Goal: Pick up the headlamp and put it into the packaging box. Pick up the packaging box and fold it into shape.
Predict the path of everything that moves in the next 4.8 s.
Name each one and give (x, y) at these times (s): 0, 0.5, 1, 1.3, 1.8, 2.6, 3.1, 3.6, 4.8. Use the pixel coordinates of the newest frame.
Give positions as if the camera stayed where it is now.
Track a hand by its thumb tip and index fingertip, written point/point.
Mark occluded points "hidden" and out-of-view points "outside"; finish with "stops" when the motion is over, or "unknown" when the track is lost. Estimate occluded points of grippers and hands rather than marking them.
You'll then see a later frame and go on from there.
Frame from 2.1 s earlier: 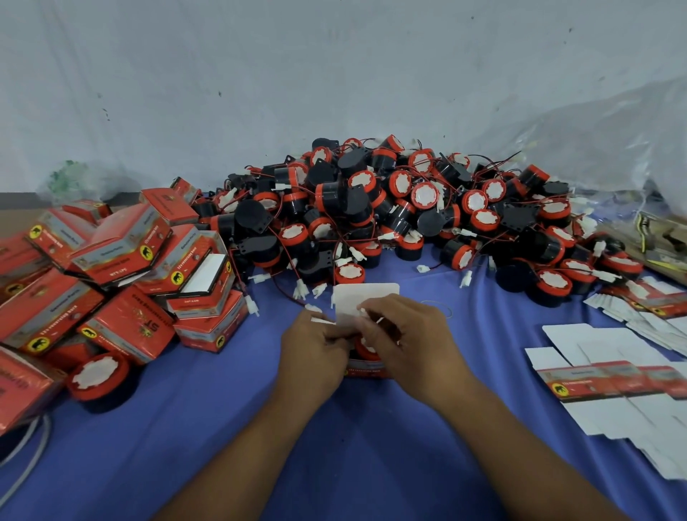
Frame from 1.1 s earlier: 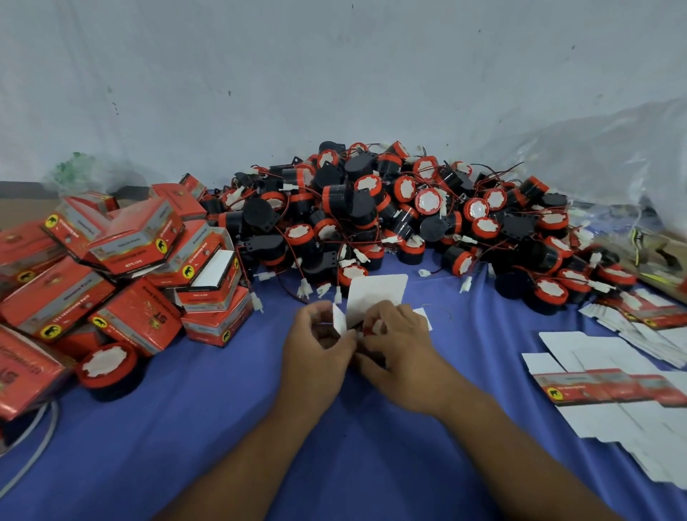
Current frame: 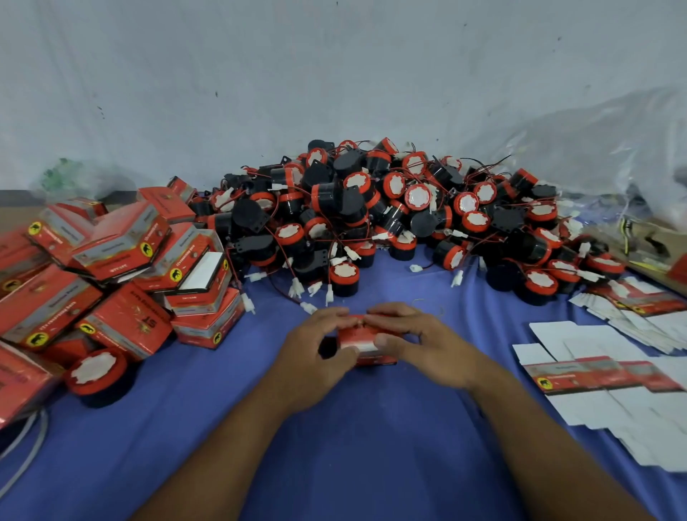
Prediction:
red packaging box: (365, 342) (366, 346) (353, 338) (351, 336) (348, 337) (354, 331) (349, 328) (242, 196) (78, 196)
red packaging box: (577, 375) (577, 375) (577, 375) (577, 375) (577, 375) (577, 375) (577, 375) (577, 375) (388, 316)
left hand: (355, 344)/(358, 315) (350, 339)/(357, 314) (344, 346)/(348, 313) (340, 352)/(346, 313) (343, 346)/(344, 310) (344, 345)/(349, 319) (344, 345)/(344, 298) (240, 203)/(239, 208) (376, 343)/(345, 277)
right hand: (372, 343)/(358, 319) (371, 333)/(360, 318) (356, 354)/(346, 303) (349, 355)/(341, 303) (359, 340)/(347, 316) (366, 333)/(360, 326) (365, 338)/(362, 317) (386, 317)/(381, 316) (407, 284)/(391, 278)

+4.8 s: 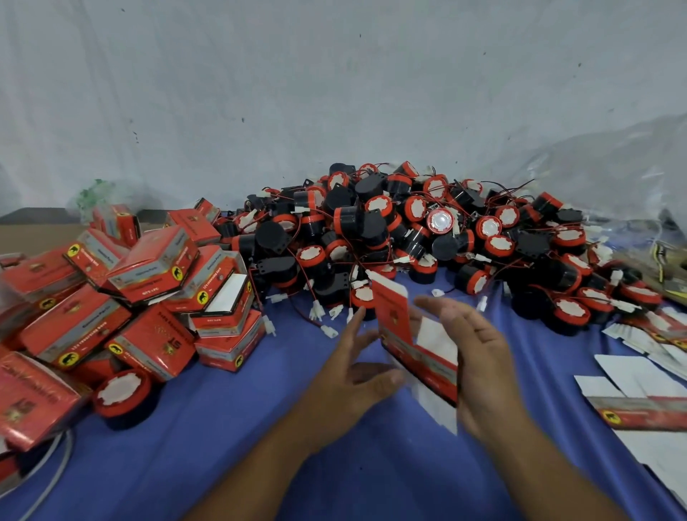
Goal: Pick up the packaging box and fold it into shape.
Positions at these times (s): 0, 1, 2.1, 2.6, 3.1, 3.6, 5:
red packaging box: (419, 349) (399, 362) (399, 356) (380, 366) (375, 372) (394, 375) (392, 349)
left hand: (403, 374)/(370, 303) (414, 366)/(409, 333) (396, 363)/(380, 311) (342, 334)/(360, 332) (336, 330)/(365, 332) (393, 367)/(394, 344) (424, 388)/(384, 314)
right hand: (436, 314)/(419, 307) (385, 340)/(383, 325) (406, 327)/(411, 317) (384, 369)/(390, 318) (370, 403)/(378, 338) (390, 369)/(381, 338) (408, 326)/(397, 330)

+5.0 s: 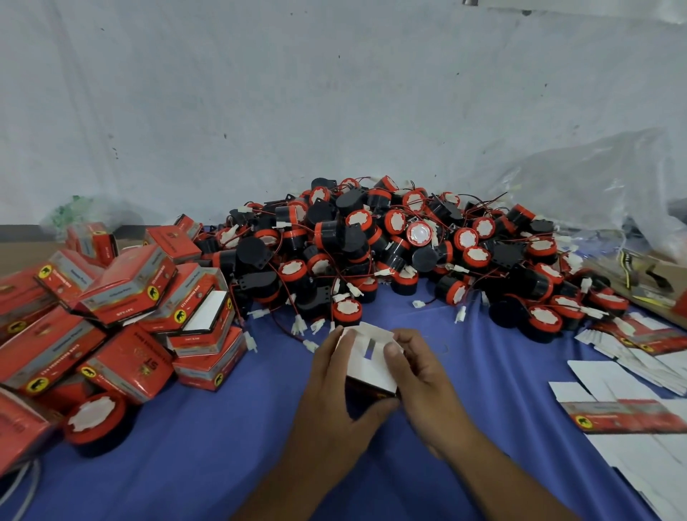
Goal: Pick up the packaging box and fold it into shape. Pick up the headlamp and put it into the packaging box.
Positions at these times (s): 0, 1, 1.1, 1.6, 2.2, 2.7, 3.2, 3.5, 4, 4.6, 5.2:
red packaging box: (367, 363) (367, 369) (366, 370) (362, 368) (346, 367) (333, 366) (340, 373) (353, 383) (356, 388) (362, 389) (353, 381)
red and black headlamp: (346, 312) (346, 312) (346, 312) (346, 312) (353, 315) (357, 318) (410, 306) (445, 301) (367, 375) (368, 387) (370, 381)
left hand: (402, 400)/(361, 328) (384, 404)/(349, 325) (382, 406)/(349, 331) (345, 396)/(348, 335) (339, 369)/(326, 330) (334, 390)/(309, 357) (337, 396)/(315, 363) (347, 407)/(330, 368) (349, 403)/(350, 366) (348, 383)/(352, 387) (332, 367)/(333, 376)
right hand: (385, 339)/(375, 343) (375, 357)/(366, 328) (376, 354)/(363, 329) (359, 395)/(349, 341) (358, 379)/(359, 371) (348, 337)/(346, 305) (412, 295)/(420, 299) (449, 305)/(448, 279) (366, 385)/(352, 374) (362, 368)/(355, 367) (346, 367)/(348, 373)

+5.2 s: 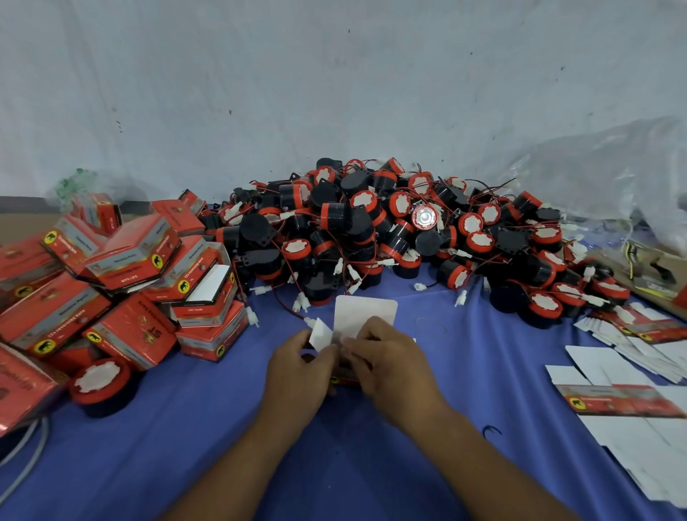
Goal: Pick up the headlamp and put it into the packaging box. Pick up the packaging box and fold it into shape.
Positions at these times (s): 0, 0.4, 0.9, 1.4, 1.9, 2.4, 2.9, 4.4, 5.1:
red packaging box: (352, 357) (358, 348) (370, 353) (369, 355) (364, 356) (366, 361) (360, 355) (224, 163) (157, 210)
left hand: (332, 342)/(333, 352) (349, 347)/(361, 346) (355, 350)/(365, 340) (354, 349)/(367, 346) (344, 353)/(353, 335) (351, 356)/(357, 332) (347, 362)/(352, 330) (308, 357)/(319, 350) (329, 345)/(334, 339)
right hand: (346, 342)/(347, 349) (351, 375)/(350, 375) (418, 324)/(418, 324) (375, 349)/(380, 325) (380, 354)/(367, 336) (371, 361)/(366, 333) (364, 358)/(350, 332) (217, 195)/(237, 180) (544, 371)/(562, 377)

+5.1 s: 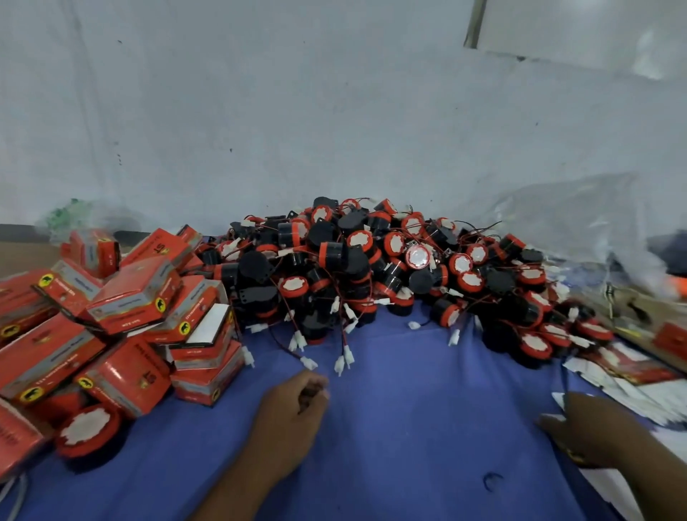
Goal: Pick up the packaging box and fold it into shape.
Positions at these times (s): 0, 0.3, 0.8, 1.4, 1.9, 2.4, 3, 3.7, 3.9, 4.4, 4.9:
red packaging box: (606, 462) (566, 432) (344, 377) (397, 395) (380, 397) (367, 397) (388, 407) (423, 412) (406, 417) (374, 414) (365, 421)
left hand: (328, 388)/(333, 381) (327, 387)/(331, 381) (311, 370)/(327, 361) (383, 412)/(377, 373) (378, 411)/(355, 353) (314, 357)/(320, 337) (330, 369)/(355, 366) (369, 400)/(376, 377) (341, 375)/(359, 386) (309, 362)/(346, 373) (321, 371)/(339, 363)
right hand: (538, 414)/(556, 421) (506, 385)/(501, 384) (329, 404)/(340, 353) (355, 373)/(373, 342) (363, 373)/(343, 369) (366, 383)/(363, 334) (382, 383)/(373, 358) (396, 365)/(387, 360) (384, 371)/(374, 375) (365, 381)/(353, 365) (356, 384)/(340, 380)

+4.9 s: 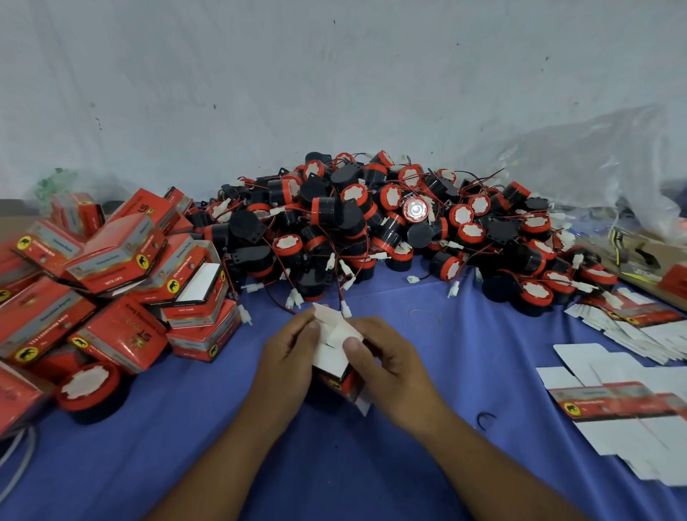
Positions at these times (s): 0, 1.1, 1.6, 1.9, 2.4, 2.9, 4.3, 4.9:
red packaging box: (338, 352) (358, 332) (358, 330) (348, 332) (358, 331) (354, 333) (323, 341) (292, 320)
left hand: (315, 324)/(332, 315) (369, 361)/(349, 301) (377, 353)/(344, 296) (359, 358)/(330, 301) (363, 356)/(338, 301) (367, 357)/(334, 303) (315, 355)/(293, 351) (292, 344)/(275, 305)
right hand: (347, 332)/(333, 330) (357, 330)/(362, 307) (363, 325)/(365, 290) (357, 321)/(349, 292) (363, 322)/(364, 289) (359, 327)/(356, 294) (363, 313)/(351, 329) (370, 290)/(385, 328)

